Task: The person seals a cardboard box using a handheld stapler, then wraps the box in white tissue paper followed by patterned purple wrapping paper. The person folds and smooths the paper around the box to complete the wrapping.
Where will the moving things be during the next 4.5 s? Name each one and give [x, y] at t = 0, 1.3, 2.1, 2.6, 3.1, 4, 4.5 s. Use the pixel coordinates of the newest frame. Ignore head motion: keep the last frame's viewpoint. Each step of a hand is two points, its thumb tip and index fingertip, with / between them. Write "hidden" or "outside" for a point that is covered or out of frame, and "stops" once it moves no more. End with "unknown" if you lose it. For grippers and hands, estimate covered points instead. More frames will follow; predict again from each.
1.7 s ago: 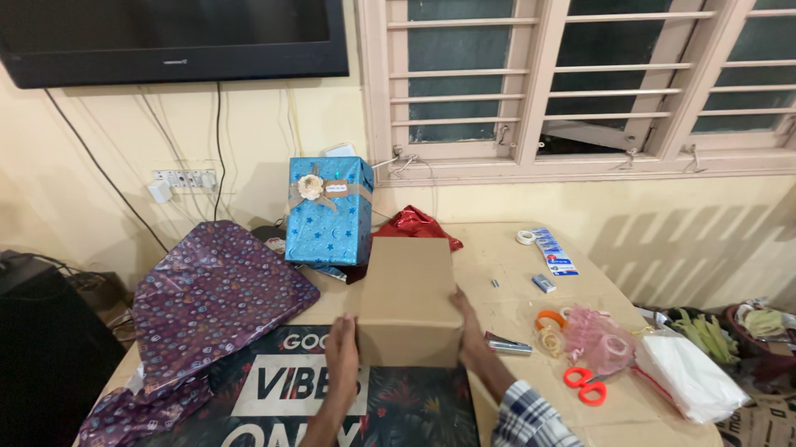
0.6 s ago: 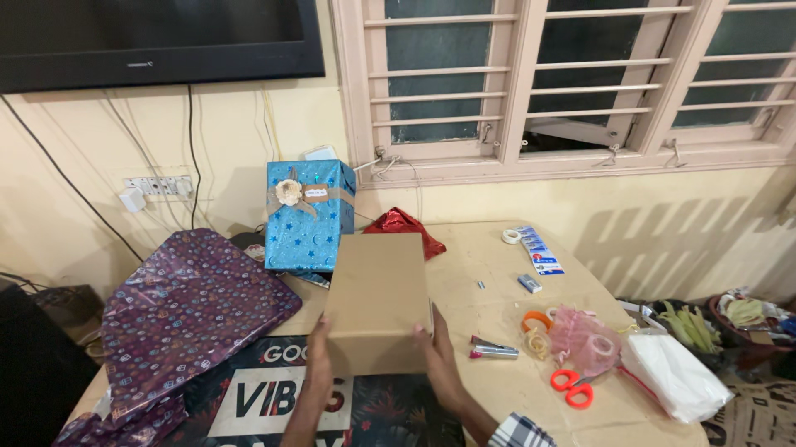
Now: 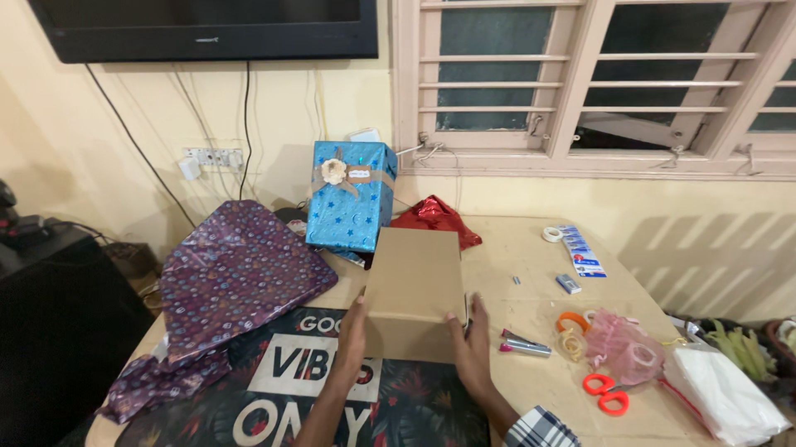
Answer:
brown cardboard box: [414, 293] [494, 255] [517, 243] [503, 228] [510, 247] stops
left hand: [360, 300]/[368, 295] [452, 292]/[446, 274] [469, 285]/[462, 264] [454, 286]/[433, 254] [372, 307]/[354, 281] [286, 326]/[271, 295] [248, 322]/[249, 297]
right hand: [452, 315]/[476, 293] [511, 285]/[534, 261] [529, 281]/[546, 258] [507, 272]/[530, 245] [410, 299]/[420, 267] [326, 326]/[321, 287] [323, 326]/[316, 284]

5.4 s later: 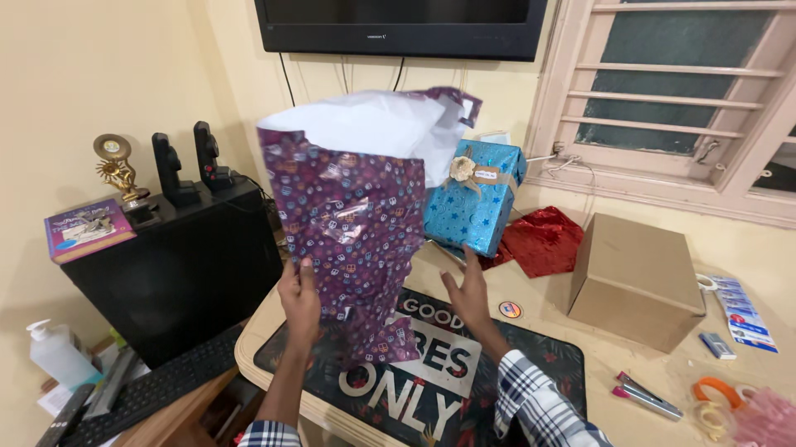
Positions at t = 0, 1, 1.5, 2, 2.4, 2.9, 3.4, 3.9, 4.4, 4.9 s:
purple patterned wrapping paper with white back: [358, 217] [361, 281] [408, 282] [475, 288] [520, 305] [528, 318] [483, 308] [492, 299] [490, 301] [482, 303]
left hand: [308, 258]/[317, 256] [294, 315]/[299, 310] [311, 301]/[301, 292] [360, 259]/[367, 262] [410, 274]/[405, 251] [482, 336]/[501, 312] [377, 286]/[370, 263] [339, 300]/[308, 278] [397, 338]/[400, 295] [392, 350]/[401, 314]
right hand: [443, 274]/[467, 247] [417, 283]/[458, 265] [464, 309]/[493, 293] [551, 344]/[585, 334] [591, 377]/[628, 373] [602, 395]/[636, 395] [561, 367]/[609, 354] [471, 384]/[483, 343] [463, 371]/[493, 337] [516, 368]/[539, 345]

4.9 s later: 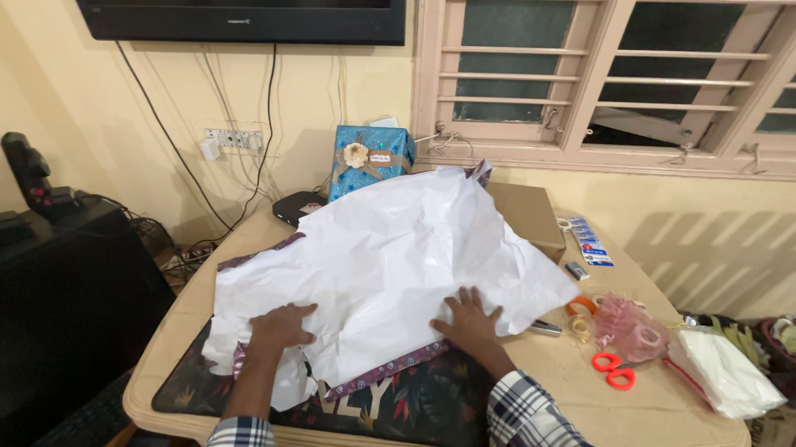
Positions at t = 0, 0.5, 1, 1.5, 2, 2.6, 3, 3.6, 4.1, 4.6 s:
purple patterned wrapping paper with white back: [392, 276] [390, 279] [375, 290] [346, 285] [323, 287] [333, 293] [335, 301] [340, 308] [341, 302] [343, 296]
silver and pink stapler: [544, 328] [544, 328] [544, 328] [539, 330] [535, 332] [570, 328] [578, 325] stops
left hand: [312, 343]/[315, 306] [406, 313]/[395, 281] [412, 319]/[399, 290] [425, 312]/[428, 276] [457, 319]/[450, 290] [476, 339]/[471, 302] [483, 335]/[470, 299] [461, 308]/[456, 283] [458, 306]/[454, 288] [456, 303]/[452, 285]
right hand: [430, 326]/[446, 300] [421, 336]/[452, 305] [479, 292]/[491, 277] [512, 289]/[539, 274] [508, 307]/[522, 287] [542, 323]/[545, 311] [514, 307]/[520, 295] [473, 336]/[477, 314] [528, 275]/[559, 240] [545, 254]/[551, 244]

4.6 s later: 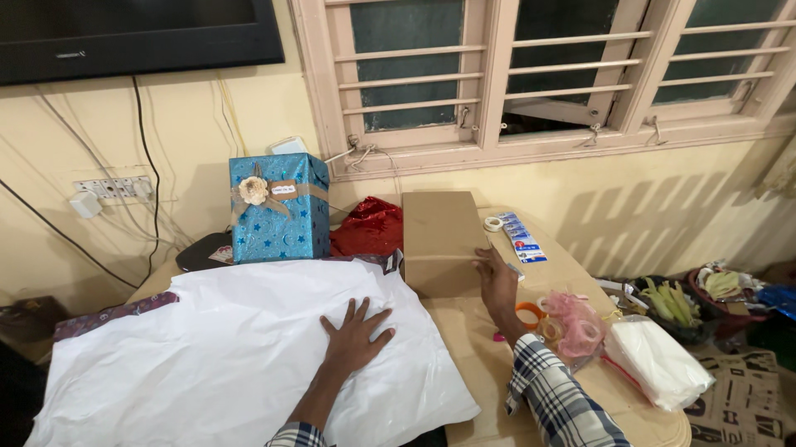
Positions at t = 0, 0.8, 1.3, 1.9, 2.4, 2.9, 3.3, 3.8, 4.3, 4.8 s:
brown cardboard box: [445, 243] [444, 253] [443, 272] [368, 327] [366, 312] [352, 342] [355, 342] [356, 336] [355, 334] [364, 340]
purple patterned wrapping paper with white back: [261, 355] [283, 355] [334, 344] [337, 344] [341, 352] [342, 350] [342, 350] [342, 350] [342, 350] [352, 353]
left hand: [392, 334]/[387, 312] [411, 331]/[398, 306] [387, 319]/[384, 299] [361, 366]/[344, 325] [350, 358]/[338, 323] [299, 325]/[313, 315] [299, 317]/[320, 310] [300, 315]/[326, 318] [293, 318]/[315, 319] [304, 325]/[333, 326]
right hand: [476, 263]/[481, 251] [499, 280]/[500, 273] [503, 292]/[502, 284] [446, 329]/[445, 318] [432, 335]/[428, 323] [409, 353]/[416, 324] [395, 369]/[409, 333] [391, 368]/[416, 320] [390, 362]/[411, 331] [404, 357]/[425, 331]

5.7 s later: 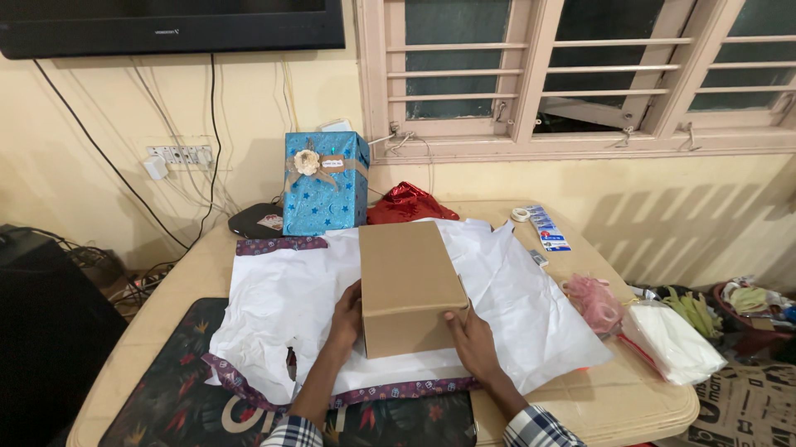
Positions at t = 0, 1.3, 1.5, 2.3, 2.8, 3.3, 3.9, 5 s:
purple patterned wrapping paper with white back: [396, 310] [390, 313] [390, 313] [390, 313] [390, 313] [383, 311] [380, 308] [347, 316]
left hand: [362, 301]/[366, 281] [346, 286]/[360, 275] [338, 275]/[352, 270] [345, 281]/[361, 284] [346, 280]/[359, 278] [342, 271]/[363, 263] [367, 271]/[354, 249] [416, 263]/[408, 255]
right hand: [449, 309]/[457, 293] [441, 315]/[452, 286] [447, 315]/[453, 291] [451, 349]/[456, 326] [523, 297]/[538, 276] [523, 289]/[533, 275] [516, 281]/[522, 269] [458, 243]/[460, 247]

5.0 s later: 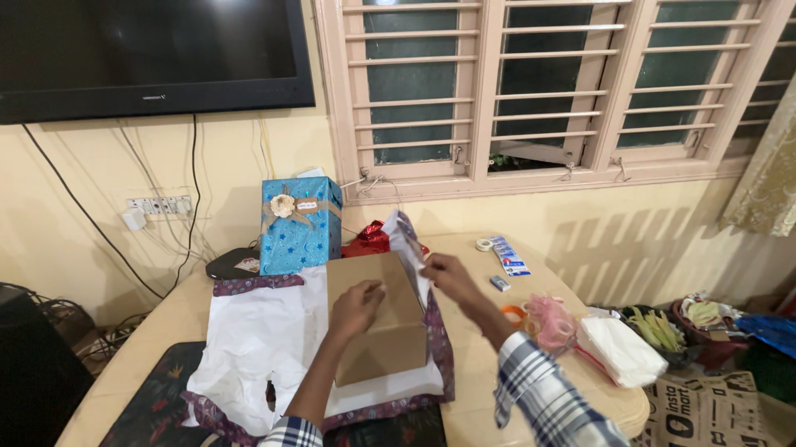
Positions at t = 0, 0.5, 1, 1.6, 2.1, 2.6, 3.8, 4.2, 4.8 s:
brown cardboard box: [376, 317] [376, 317] [376, 317] [367, 313] [387, 309] [393, 309] [409, 312] stops
purple patterned wrapping paper with white back: [321, 341] [322, 341] [321, 338] [324, 339] [333, 336] [335, 338] [341, 340] stops
left hand: [384, 289]/[378, 283] [380, 279]/[375, 294] [378, 290]/[372, 290] [326, 304]/[336, 306] [340, 301]/[348, 301] [349, 307]/[346, 300] [369, 311]/[364, 303] [366, 312]/[364, 305] [322, 326]/[298, 309]
right hand: [423, 268]/[425, 272] [380, 304]/[384, 304] [382, 301]/[393, 277] [396, 291]/[416, 261] [424, 272]/[432, 262] [416, 271]/[424, 261] [415, 301]/[429, 276] [410, 303]/[425, 278] [403, 302]/[421, 275]

